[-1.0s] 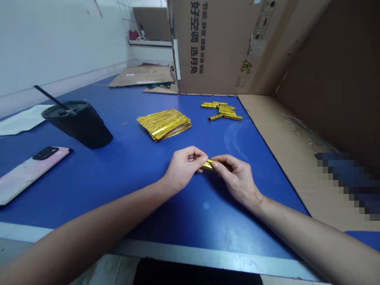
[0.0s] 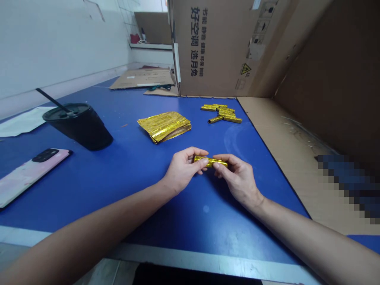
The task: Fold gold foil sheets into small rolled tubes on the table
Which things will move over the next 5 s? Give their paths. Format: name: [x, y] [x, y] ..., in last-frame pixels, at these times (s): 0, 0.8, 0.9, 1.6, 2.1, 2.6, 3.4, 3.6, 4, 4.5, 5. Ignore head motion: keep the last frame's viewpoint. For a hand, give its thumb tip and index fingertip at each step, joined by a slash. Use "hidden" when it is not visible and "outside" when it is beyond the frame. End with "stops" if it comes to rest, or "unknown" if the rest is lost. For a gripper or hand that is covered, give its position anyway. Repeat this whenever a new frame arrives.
left hand: [210, 160]/[208, 156] [207, 153]/[206, 156] [203, 148]/[202, 152] [203, 154]/[198, 158] [203, 154]/[197, 159] [201, 154]/[200, 159] [199, 158]/[202, 160] [199, 156]/[201, 160] [210, 160]/[209, 155] [208, 160]/[208, 160] [207, 157]/[207, 160]
right hand: [214, 165]/[213, 159] [218, 162]/[213, 161] [219, 160]/[215, 158] [220, 162]/[215, 160] [218, 164]/[213, 159] [217, 163]/[214, 154] [214, 167]/[208, 159] [213, 167]/[209, 158] [215, 162]/[210, 160] [214, 164]/[206, 163] [215, 163]/[208, 163]

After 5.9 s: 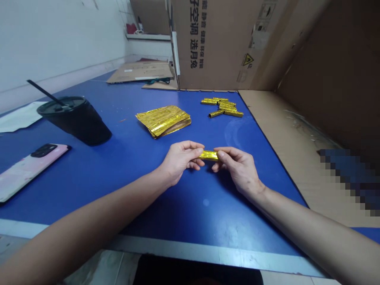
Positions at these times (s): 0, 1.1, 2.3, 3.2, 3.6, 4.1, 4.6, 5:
left hand: [205, 151]/[203, 149] [202, 152]/[204, 148] [201, 152]/[201, 150] [202, 151]/[202, 150] [202, 152]/[201, 146] [207, 157]/[207, 153] [208, 157]/[208, 157] [209, 154]/[207, 157]
right hand: [218, 153]/[214, 151] [220, 149]/[219, 150] [219, 155]/[219, 157] [223, 159]/[215, 158] [221, 154]/[214, 145] [214, 161]/[208, 155] [213, 161]/[204, 160] [213, 161]/[204, 159]

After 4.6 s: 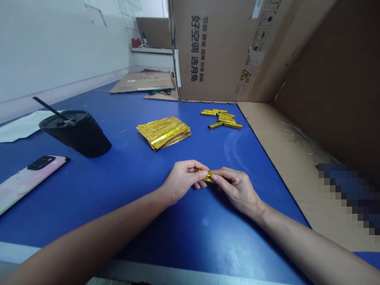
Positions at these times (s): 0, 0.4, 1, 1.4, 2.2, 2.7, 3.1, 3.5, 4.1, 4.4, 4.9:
rolled gold foil tube: [210, 177] [208, 175] [209, 173] [208, 174] [209, 163] [211, 162] [210, 164] [211, 166] [212, 170] [211, 171] [209, 169]
left hand: [208, 172]/[208, 171] [209, 169]/[207, 171] [207, 168]/[205, 165] [206, 169]/[206, 168] [201, 163]/[193, 160] [199, 159]/[196, 164] [199, 161]/[196, 166] [199, 163]/[199, 167] [205, 167]/[202, 162] [207, 169]/[206, 164] [205, 165]/[204, 163]
right hand: [213, 176]/[204, 174] [212, 176]/[204, 174] [216, 174]/[209, 170] [214, 175]/[206, 172] [222, 161]/[219, 167] [223, 162]/[220, 164] [220, 165]/[218, 166] [215, 173]/[217, 156] [215, 173]/[210, 166] [215, 172]/[211, 165] [218, 169]/[214, 165]

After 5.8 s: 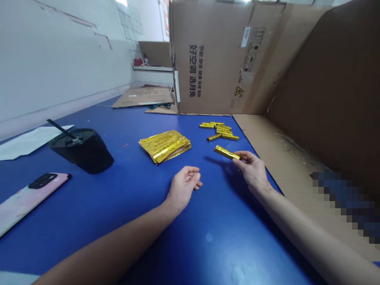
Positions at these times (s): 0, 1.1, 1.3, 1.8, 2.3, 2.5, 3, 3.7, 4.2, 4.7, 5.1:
rolled gold foil tube: [227, 153] [214, 133] stops
gold foil sheet with paper backing: [164, 144] [164, 144] [164, 144] [161, 144] [161, 140] [195, 137] [235, 197] [218, 187] [217, 188] [218, 189] [217, 184]
left hand: [201, 173]/[198, 172] [203, 175]/[201, 173] [203, 175]/[202, 173] [204, 176]/[204, 176] [205, 179]/[206, 179] [215, 193]/[218, 192] [237, 229]/[236, 199] [222, 224]/[218, 191] [204, 187]/[205, 189] [204, 188]/[198, 180] [204, 183]/[198, 182]
right hand: [232, 158]/[233, 154] [219, 135]/[222, 133] [218, 136]/[220, 134] [177, 150]/[174, 150] [190, 144]/[185, 144] [215, 137]/[215, 142] [237, 169]/[237, 173] [245, 207]/[228, 191] [232, 182]/[235, 187] [232, 184]/[231, 187] [238, 178]/[241, 169]

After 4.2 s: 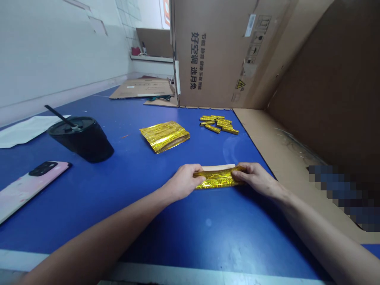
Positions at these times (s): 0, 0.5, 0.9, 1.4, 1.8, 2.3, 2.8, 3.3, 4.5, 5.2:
left hand: [203, 177]/[204, 180] [203, 178]/[198, 171] [204, 173]/[198, 172] [204, 168]/[199, 169] [202, 165]/[198, 169] [204, 167]/[199, 170] [203, 165]/[200, 171] [198, 160]/[195, 171] unknown
right hand: [231, 173]/[234, 178] [231, 175]/[229, 178] [237, 169]/[240, 161] [240, 168]/[241, 173] [238, 168]/[239, 173] [238, 168]/[238, 172] [241, 166]/[239, 172] [241, 166]/[239, 173] [238, 170]/[237, 172] [230, 178]/[221, 171]

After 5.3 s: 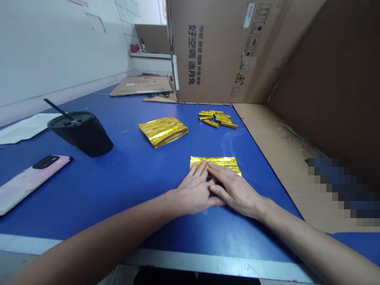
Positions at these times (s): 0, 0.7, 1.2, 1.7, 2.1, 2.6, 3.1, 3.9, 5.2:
right hand: [214, 185]/[208, 167] [215, 188]/[216, 163] [215, 189]/[216, 162] [215, 180]/[222, 157] [195, 203]/[198, 167] unknown

